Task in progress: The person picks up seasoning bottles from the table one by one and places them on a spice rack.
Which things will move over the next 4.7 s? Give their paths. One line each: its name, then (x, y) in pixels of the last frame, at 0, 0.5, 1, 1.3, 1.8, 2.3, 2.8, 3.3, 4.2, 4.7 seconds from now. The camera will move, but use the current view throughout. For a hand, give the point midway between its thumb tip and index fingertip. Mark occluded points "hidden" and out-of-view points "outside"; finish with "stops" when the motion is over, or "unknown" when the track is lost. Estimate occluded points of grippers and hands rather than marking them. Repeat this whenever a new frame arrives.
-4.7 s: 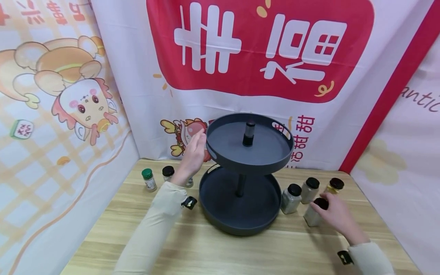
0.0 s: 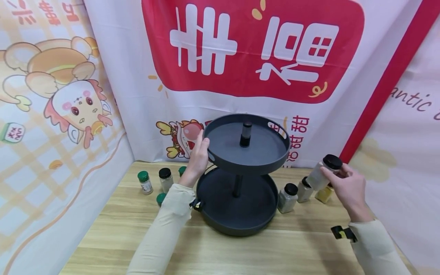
black-capped jar of pale powder: (323, 173) (320, 163) (317, 154) (315, 148) (314, 141) (312, 133) (308, 128) (301, 126) (287, 124) (283, 127)
right hand: (321, 167) (317, 157) (313, 149) (312, 141) (311, 131) (309, 123) (306, 117) (298, 115) (284, 113) (280, 119)

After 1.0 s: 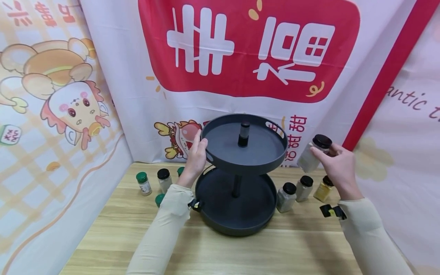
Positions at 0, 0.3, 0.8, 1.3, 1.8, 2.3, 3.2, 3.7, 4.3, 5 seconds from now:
black-capped jar of pale powder: (314, 154) (313, 147) (311, 140) (309, 132) (306, 127) (298, 125) (285, 123) (281, 127) (279, 132) (278, 134)
right hand: (310, 148) (310, 140) (308, 130) (306, 122) (303, 117) (295, 114) (281, 113) (277, 119) (275, 126) (274, 131)

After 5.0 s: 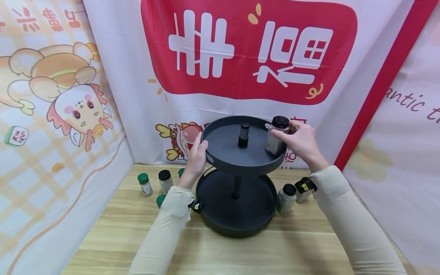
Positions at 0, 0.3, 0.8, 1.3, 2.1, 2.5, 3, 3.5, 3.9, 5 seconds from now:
right hand: (273, 132) (274, 132) (277, 130) (286, 138) (295, 168) (293, 177) (291, 187) (286, 191) (284, 192) (280, 194)

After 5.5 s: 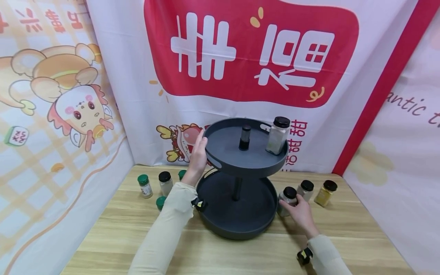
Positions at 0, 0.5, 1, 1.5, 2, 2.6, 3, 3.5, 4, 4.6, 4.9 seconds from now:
black-capped jar of gray seasoning: (287, 201) (287, 201) (287, 201) (287, 201) (289, 198) (293, 193) (300, 189) (307, 184) (309, 174) (309, 165) (310, 162)
right hand: (281, 198) (281, 199) (282, 200) (282, 199) (285, 197) (292, 193) (296, 187) (303, 182) (306, 173) (306, 163) (307, 161)

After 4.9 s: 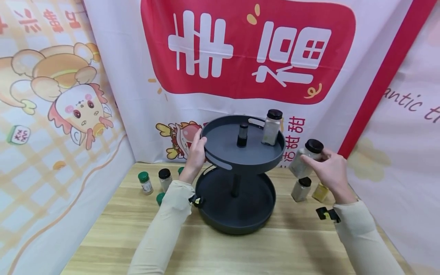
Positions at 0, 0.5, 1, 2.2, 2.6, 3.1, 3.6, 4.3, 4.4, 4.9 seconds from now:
black-capped jar of gray seasoning: (306, 158) (310, 152) (313, 146) (307, 136) (305, 134) (302, 132) (298, 131) (291, 130) (290, 130) (286, 129)
right hand: (303, 158) (306, 150) (309, 142) (304, 128) (302, 127) (299, 125) (296, 125) (289, 123) (288, 122) (284, 123)

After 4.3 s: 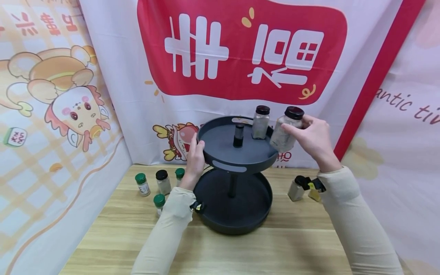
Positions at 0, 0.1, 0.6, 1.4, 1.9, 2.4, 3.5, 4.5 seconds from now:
black-capped jar of gray seasoning: (286, 130) (284, 130) (281, 129) (276, 128) (270, 135) stops
right hand: (284, 122) (282, 122) (278, 122) (273, 121) (268, 131) (266, 135) (270, 131) (292, 166)

